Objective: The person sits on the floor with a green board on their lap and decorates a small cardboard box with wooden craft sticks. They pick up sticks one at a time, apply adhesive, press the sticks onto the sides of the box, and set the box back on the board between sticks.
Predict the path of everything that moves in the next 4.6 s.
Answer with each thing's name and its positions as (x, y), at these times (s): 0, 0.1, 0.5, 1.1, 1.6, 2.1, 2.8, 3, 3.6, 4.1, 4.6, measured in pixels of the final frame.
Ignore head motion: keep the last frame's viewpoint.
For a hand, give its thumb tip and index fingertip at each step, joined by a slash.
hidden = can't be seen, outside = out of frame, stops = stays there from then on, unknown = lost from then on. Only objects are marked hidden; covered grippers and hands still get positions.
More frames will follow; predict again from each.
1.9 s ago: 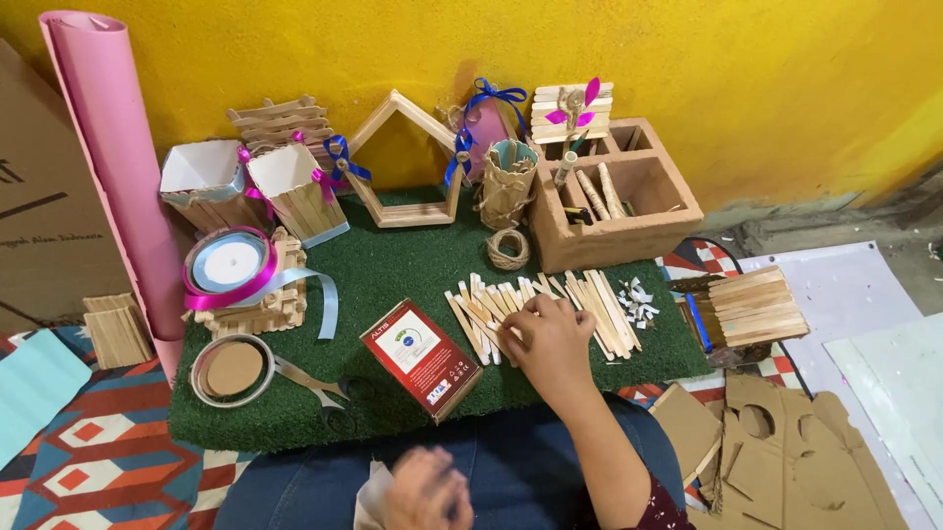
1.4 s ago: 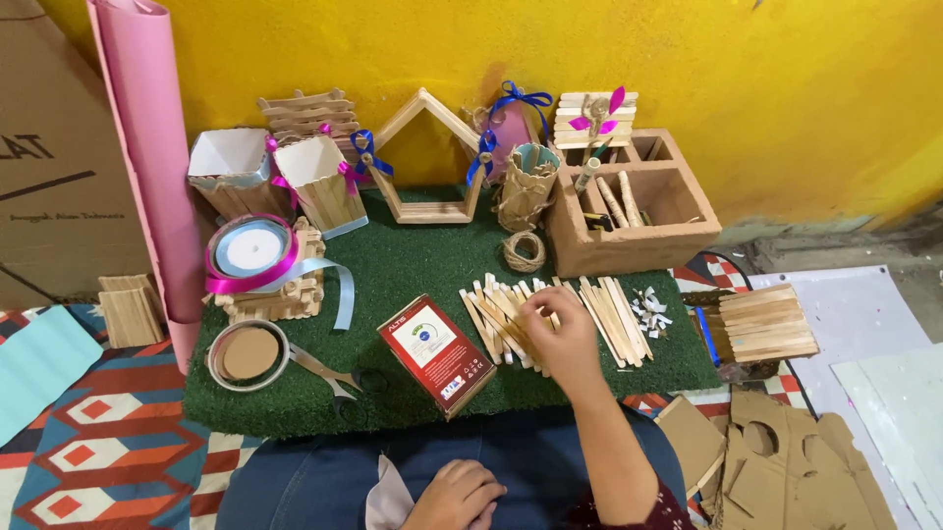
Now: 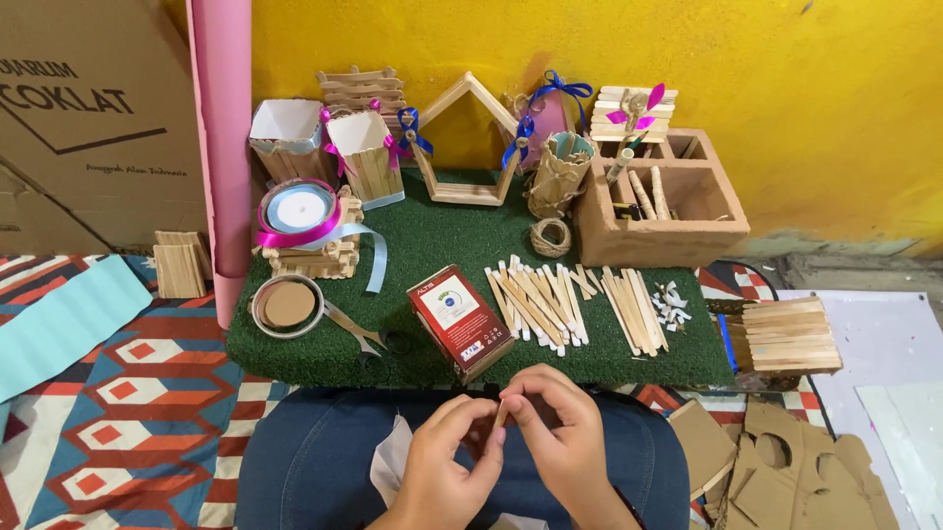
wooden craft stick: (498, 421) (496, 417) (492, 427) (492, 435) (493, 437) (494, 435) (456, 416) (457, 404) (447, 388) (443, 388) (440, 409)
left hand: (501, 443)/(505, 414) (497, 437)/(500, 412) (492, 450)/(499, 420) (490, 455)/(506, 423) (491, 458)/(505, 426) (495, 454)/(506, 426) (456, 401)/(453, 372) (449, 388)/(443, 362) (429, 376)/(418, 357) (480, 408)/(480, 393) (483, 415)/(479, 404)
right hand: (508, 403)/(503, 401) (514, 405)/(512, 380) (506, 433)/(510, 411) (508, 432)/(513, 417) (511, 436)/(511, 422) (510, 427)/(517, 421) (689, 309)/(686, 303) (689, 309)/(688, 302) (580, 385)/(579, 365) (495, 431)/(491, 411) (490, 427)/(494, 415)

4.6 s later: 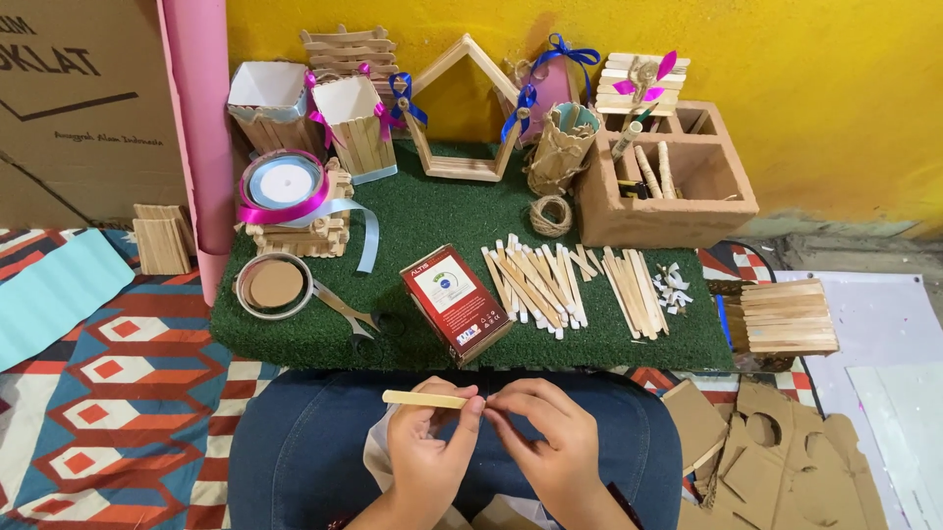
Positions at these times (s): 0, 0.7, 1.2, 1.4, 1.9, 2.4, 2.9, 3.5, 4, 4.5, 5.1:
wooden craft stick: (436, 400) (438, 404) (441, 402) (438, 401) (436, 401) (432, 394) (436, 392) (425, 398) (426, 399) (424, 407) (417, 397)
left hand: (480, 406)/(477, 395) (479, 410)/(478, 400) (479, 409)/(476, 399) (479, 409)/(476, 399) (472, 407)/(469, 400) (473, 405)/(472, 398) (469, 403)/(467, 394) (467, 401)/(464, 394) (467, 404)/(464, 395) (465, 406)/(462, 399) (460, 401)/(454, 394)
right hand: (489, 420)/(493, 408) (487, 426)/(487, 411) (488, 425)/(487, 410) (485, 426)/(490, 416) (481, 425)/(483, 406) (481, 423)/(488, 413) (476, 423)/(475, 402) (486, 415)/(485, 399) (475, 420)/(483, 404) (475, 419)/(477, 408) (473, 417)/(475, 411)

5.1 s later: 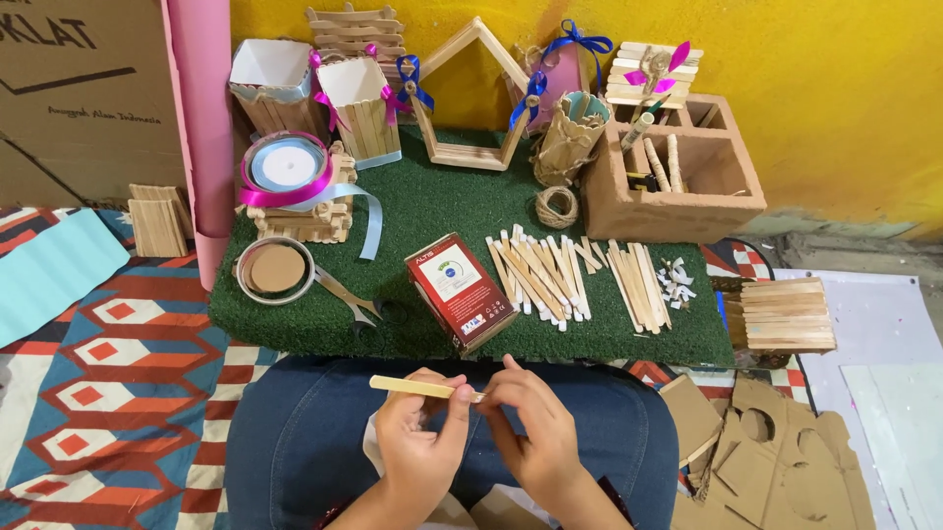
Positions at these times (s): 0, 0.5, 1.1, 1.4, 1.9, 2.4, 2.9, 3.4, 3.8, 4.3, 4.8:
wooden craft stick: (426, 389) (428, 391) (422, 401) (432, 429) (473, 456) (489, 458) (500, 453) (494, 458) (446, 446) (443, 395) (444, 441)
left hand: (469, 394)/(463, 386) (467, 392)/(464, 387) (466, 390)/(460, 385) (479, 405)/(466, 410) (498, 434)/(491, 424) (501, 433)/(496, 428) (506, 448)/(503, 441) (508, 442)/(501, 435) (496, 431)/(484, 427) (480, 413)/(478, 397) (488, 424)/(473, 430)
right hand: (481, 410)/(485, 403) (479, 408)/(478, 395) (490, 403)/(490, 388) (487, 405)/(496, 387) (494, 414)/(497, 402) (506, 415)/(507, 406) (508, 427)/(512, 415) (510, 424)/(512, 414) (511, 427)/(508, 402) (518, 416)/(515, 409) (503, 420)/(504, 395)

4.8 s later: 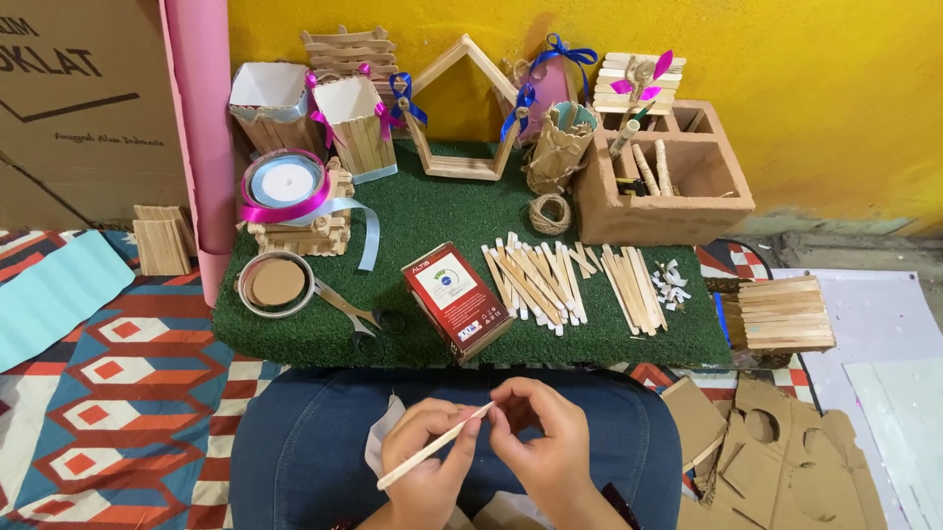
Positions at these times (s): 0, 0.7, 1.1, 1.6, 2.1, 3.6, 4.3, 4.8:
wooden craft stick: (436, 445) (437, 452) (440, 458) (474, 461) (478, 465) (443, 379) (443, 368) (453, 309)
left hand: (479, 427)/(464, 433) (480, 426)/(469, 437) (479, 427)/(467, 430) (492, 441)/(484, 424) (497, 438)/(484, 437) (471, 386)/(475, 373) (467, 380)/(469, 379) (455, 343)/(414, 306)
right hand: (495, 422)/(494, 398) (492, 418)/(491, 403) (492, 422)/(494, 403) (488, 417)/(489, 406) (488, 425)/(489, 415) (669, 299)/(680, 281) (568, 337)/(562, 294) (472, 336)/(469, 326)

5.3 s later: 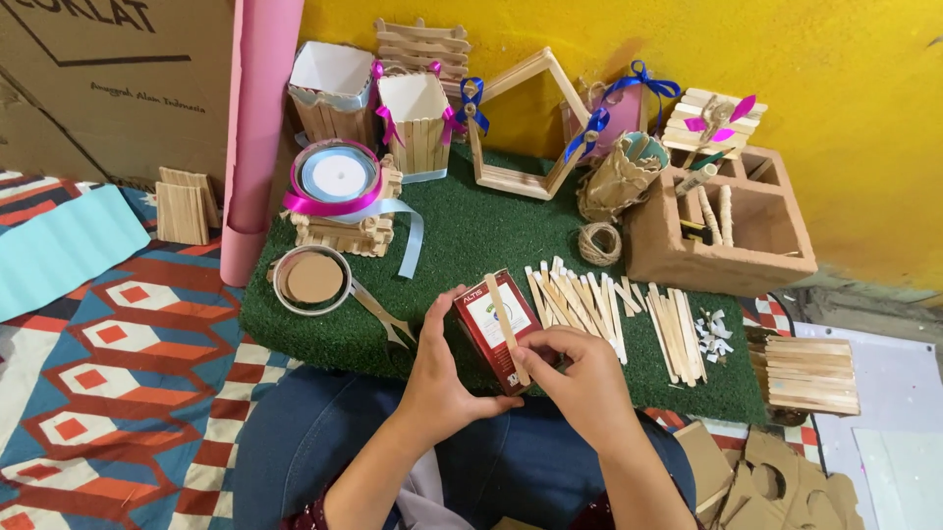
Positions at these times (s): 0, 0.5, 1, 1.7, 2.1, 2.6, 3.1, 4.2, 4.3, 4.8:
wooden craft stick: (507, 330) (490, 350) (487, 353) (485, 347) (482, 345) (482, 344) (481, 342) (498, 351) stops
left hand: (517, 402)/(448, 295) (515, 407)/(455, 298) (514, 405)/(449, 300) (508, 392)/(461, 301) (511, 399)/(455, 296) (511, 396)/(454, 295) (508, 396)/(456, 295) (520, 391)/(468, 303) (512, 378)/(471, 300) (526, 391)/(474, 300)
right hand: (521, 358)/(520, 352) (508, 382)/(498, 352) (507, 381)/(493, 353) (495, 385)/(492, 357) (499, 384)/(491, 356) (498, 382)/(492, 352) (498, 379)/(491, 352) (513, 395)/(509, 362) stops

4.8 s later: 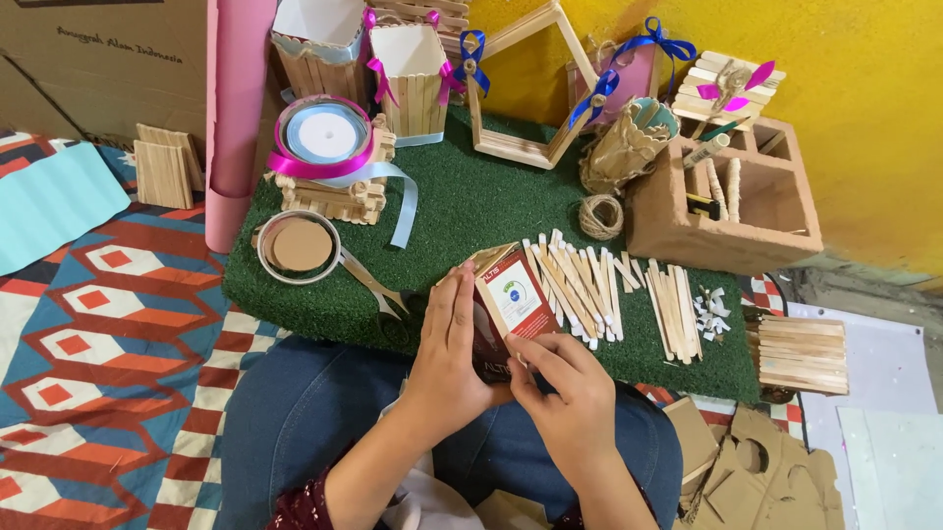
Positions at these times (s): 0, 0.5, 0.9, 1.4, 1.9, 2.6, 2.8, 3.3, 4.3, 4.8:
wooden craft stick: (500, 327) (500, 325) (499, 324) (504, 330) (500, 329) (496, 335) (495, 335) (489, 335) (488, 341) (497, 351)
left hand: (525, 369)/(473, 274) (525, 375)/(471, 273) (523, 375)/(472, 272) (528, 382)/(478, 275) (518, 379)/(477, 274) (507, 387)/(472, 279) (504, 387)/(473, 279) (502, 386)/(467, 276) (499, 387)/(474, 286) (500, 390)/(484, 300)
right hand: (514, 372)/(510, 343) (516, 367)/(509, 341) (513, 367)/(507, 341) (525, 388)/(539, 340) (525, 387)/(528, 366) (521, 399)/(516, 365) (520, 401)/(514, 367) (520, 404)/(511, 371) (515, 410)/(510, 381) (501, 393)/(518, 365)

